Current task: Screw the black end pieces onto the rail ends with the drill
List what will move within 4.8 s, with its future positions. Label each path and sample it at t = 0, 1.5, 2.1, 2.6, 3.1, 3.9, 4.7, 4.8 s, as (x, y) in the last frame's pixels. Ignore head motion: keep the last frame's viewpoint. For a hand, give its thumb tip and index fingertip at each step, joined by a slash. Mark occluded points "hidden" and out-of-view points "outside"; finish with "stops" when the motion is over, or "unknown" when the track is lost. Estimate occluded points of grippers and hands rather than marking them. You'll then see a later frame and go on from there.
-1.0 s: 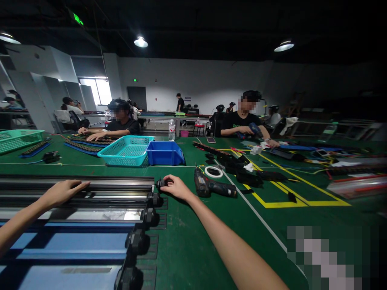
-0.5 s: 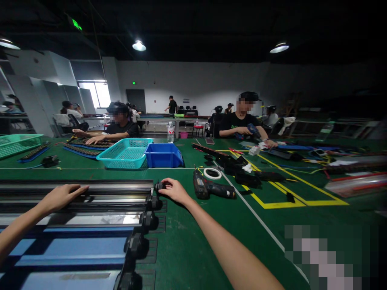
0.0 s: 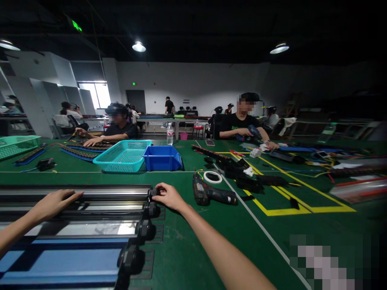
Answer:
right hand: (154, 199)/(155, 189) (201, 164)/(200, 163) (202, 177)/(202, 178) (200, 168)/(199, 167) (195, 167)/(194, 167) (195, 167)/(194, 169) unknown

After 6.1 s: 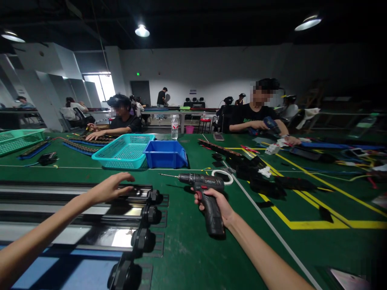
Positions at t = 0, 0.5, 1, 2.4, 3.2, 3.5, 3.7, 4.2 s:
left hand: (131, 188)/(134, 183) (149, 186)/(154, 186) (153, 184)/(153, 188) (153, 195)/(146, 199) stops
right hand: (205, 192)/(196, 189) (203, 195)/(194, 194) (203, 196)/(194, 195) (199, 195)/(191, 195) stops

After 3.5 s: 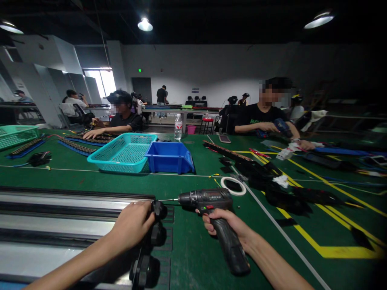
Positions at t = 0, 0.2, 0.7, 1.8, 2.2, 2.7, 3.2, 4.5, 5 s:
black end piece: (158, 209) (158, 209) (159, 210) (159, 209) (159, 210) (159, 209) (158, 210) hidden (158, 218)
black cordless drill: (216, 214) (216, 215) (216, 215) (215, 216) (215, 216) (216, 215) (229, 212) (253, 215) (216, 234)
left hand: (154, 211)/(151, 215) (154, 211)/(151, 214) (154, 212)/(152, 214) (154, 211)/(153, 213) (154, 211)/(154, 213) (155, 211)/(153, 214) (159, 211)/(151, 215) (201, 201)/(198, 198) (146, 196)/(147, 190)
right hand: (211, 215)/(204, 215) (211, 214)/(203, 214) (210, 215)/(203, 214) (209, 215)/(202, 212) (209, 215)/(201, 213) (212, 213)/(201, 209) (226, 205)/(217, 197) (251, 207)/(240, 200) (211, 229)/(196, 220)

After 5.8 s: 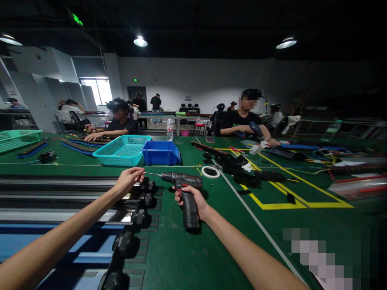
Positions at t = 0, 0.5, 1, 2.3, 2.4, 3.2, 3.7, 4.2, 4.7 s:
black cordless drill: (188, 192) (188, 192) (188, 193) (197, 204) stops
left hand: (144, 171)/(145, 171) (144, 171)/(145, 171) (145, 173)/(146, 173) (145, 185)/(141, 193) (145, 185)/(141, 194) (142, 185)/(148, 183) (144, 188)/(148, 185) (144, 188)/(148, 185) (142, 184)/(139, 188)
right hand: (184, 189)/(176, 188) (183, 189)/(176, 188) (183, 189)/(176, 188) (193, 200)/(185, 200) stops

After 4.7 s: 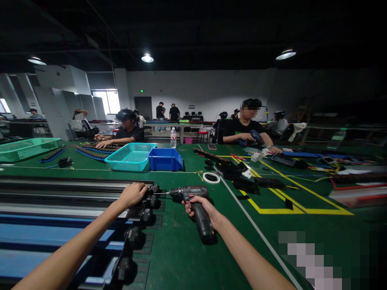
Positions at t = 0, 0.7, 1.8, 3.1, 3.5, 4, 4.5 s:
black cordless drill: (196, 205) (196, 205) (195, 204) (194, 203) (194, 204) (194, 203) (192, 197)
right hand: (191, 201)/(187, 201) (190, 201)/(185, 202) (189, 201)/(184, 202) (188, 202)/(184, 202) (188, 201)/(184, 202) (191, 200)/(187, 202) (195, 201)/(189, 187)

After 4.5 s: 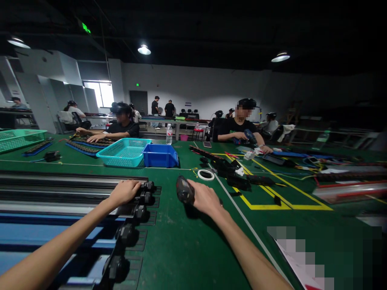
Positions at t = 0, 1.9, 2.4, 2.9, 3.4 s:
black cordless drill: (187, 193) (191, 204) stops

